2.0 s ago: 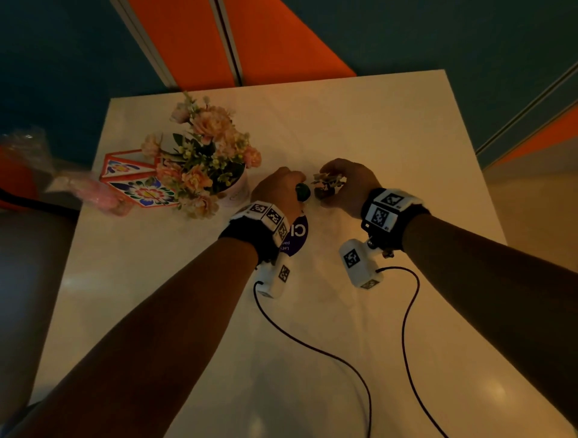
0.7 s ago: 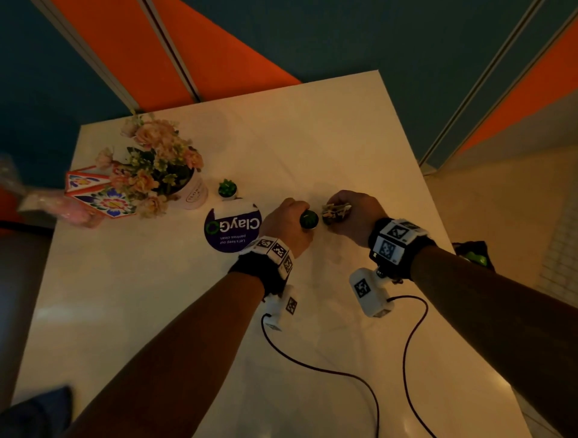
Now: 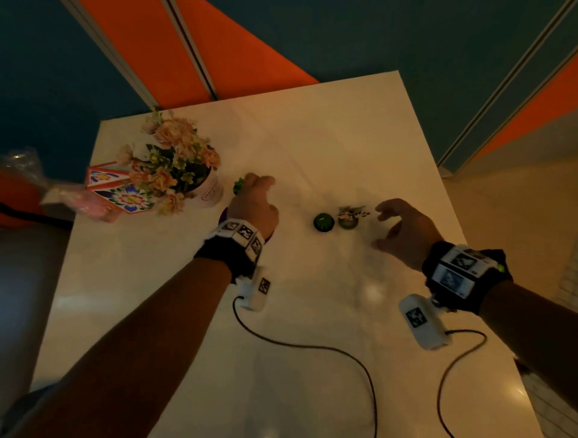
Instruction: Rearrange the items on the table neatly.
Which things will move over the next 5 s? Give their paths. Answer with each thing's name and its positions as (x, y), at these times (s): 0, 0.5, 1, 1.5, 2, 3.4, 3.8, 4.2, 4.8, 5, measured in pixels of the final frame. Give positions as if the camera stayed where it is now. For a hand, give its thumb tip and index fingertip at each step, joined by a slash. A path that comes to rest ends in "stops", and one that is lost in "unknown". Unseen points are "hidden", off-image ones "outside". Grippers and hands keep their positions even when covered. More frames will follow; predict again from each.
tiny spiky green succulent: (239, 186) (252, 185) (280, 204) (299, 222) (293, 225) stops
pot of peach flowers: (176, 165) (176, 165) (176, 165) (176, 165) (176, 165) (217, 191) (223, 204) (227, 206) (216, 192) (216, 192)
left hand: (269, 206)/(273, 180) (246, 200)/(244, 183) (283, 211)/(282, 196) (301, 233)/(301, 214) (279, 228)/(273, 204) (224, 237)/(225, 198) (239, 249)/(233, 208) (246, 243)/(233, 211) (167, 248)/(167, 239) (121, 224)/(110, 211)
right hand: (371, 242)/(376, 214) (395, 308)/(396, 300) (370, 295)/(372, 290) (375, 312)/(375, 309) (329, 274)/(329, 271) (259, 210)/(260, 187) (261, 227)/(265, 207) (255, 233)/(268, 218) (265, 265)/(270, 257) (218, 316)/(221, 308)

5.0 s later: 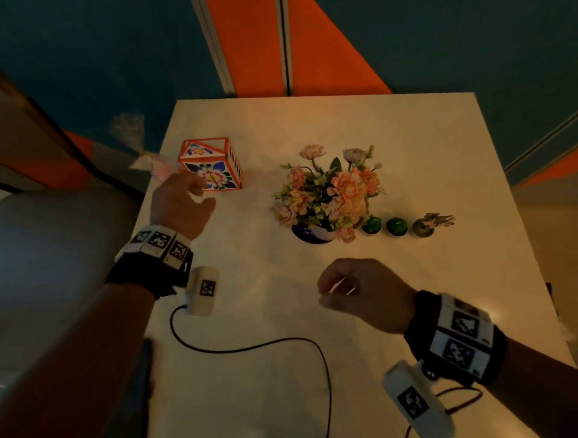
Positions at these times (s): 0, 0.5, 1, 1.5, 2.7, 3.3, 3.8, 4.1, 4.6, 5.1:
colorful floral patterned box: (211, 165) (210, 164) (206, 164) (233, 191) (251, 212) (243, 211) (243, 211) (243, 211) (246, 213) (248, 215)
clear bag with pink contents: (155, 167) (155, 167) (155, 167) (155, 167) (155, 167) (155, 167) (160, 170) (159, 170) (189, 203) (197, 209)
left hand: (214, 198)/(206, 184) (193, 173)/(190, 129) (202, 163)/(201, 142) (218, 195)/(220, 160) (241, 223)/(244, 180) (160, 200)/(141, 194) (173, 180)/(159, 173) (178, 173)/(170, 171) (206, 216)/(196, 196) (216, 224)/(208, 204)
right hand: (317, 298)/(318, 290) (204, 173)/(193, 136) (209, 166)/(210, 143) (234, 188)/(238, 168) (259, 203)/(258, 192) (222, 210)/(224, 172) (162, 195)/(161, 173) (231, 221)/(223, 173) (244, 211)/(234, 183) (249, 212)/(238, 188)

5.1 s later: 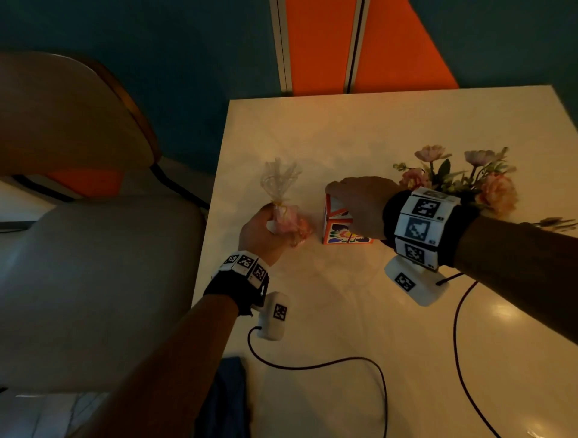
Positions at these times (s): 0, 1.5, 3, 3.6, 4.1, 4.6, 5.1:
pot of peach flowers: (461, 181) (461, 181) (441, 198) (447, 199) stops
colorful floral patterned box: (341, 222) (366, 222) (362, 216) (391, 219) stops
left hand: (301, 233)/(289, 211) (324, 242)/(311, 236) (373, 220)/(369, 185) (411, 216)/(412, 217) (482, 255)/(487, 219) (468, 246)/(473, 224) (468, 244)/(473, 213)
right hand: (349, 220)/(330, 194) (447, 341)/(452, 328) (419, 240)/(459, 190) (511, 283)/(514, 266) (512, 257)/(497, 212) (504, 247)/(486, 221) (512, 249)/(492, 216)

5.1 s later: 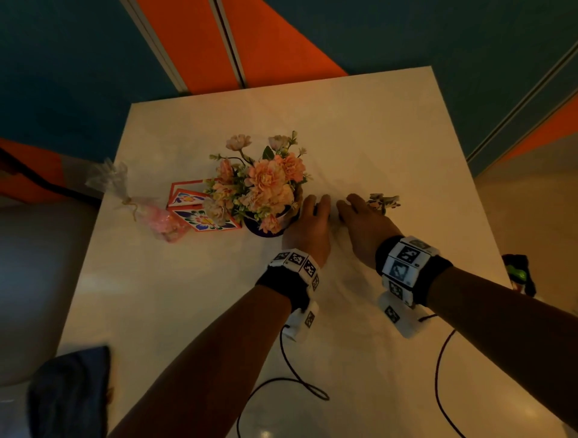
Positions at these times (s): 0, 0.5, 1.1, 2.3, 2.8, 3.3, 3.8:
left hand: (321, 227)/(326, 196) (348, 223)/(346, 190) (356, 225)/(346, 188) (330, 216)/(330, 193) (317, 255)/(309, 246) (270, 234)/(258, 227) (276, 226)/(266, 225)
right hand: (350, 229)/(338, 198) (388, 237)/(403, 211) (372, 216)/(372, 200) (376, 217)/(376, 199) (399, 240)/(413, 220) (278, 238)/(285, 192) (279, 237)/(285, 193)

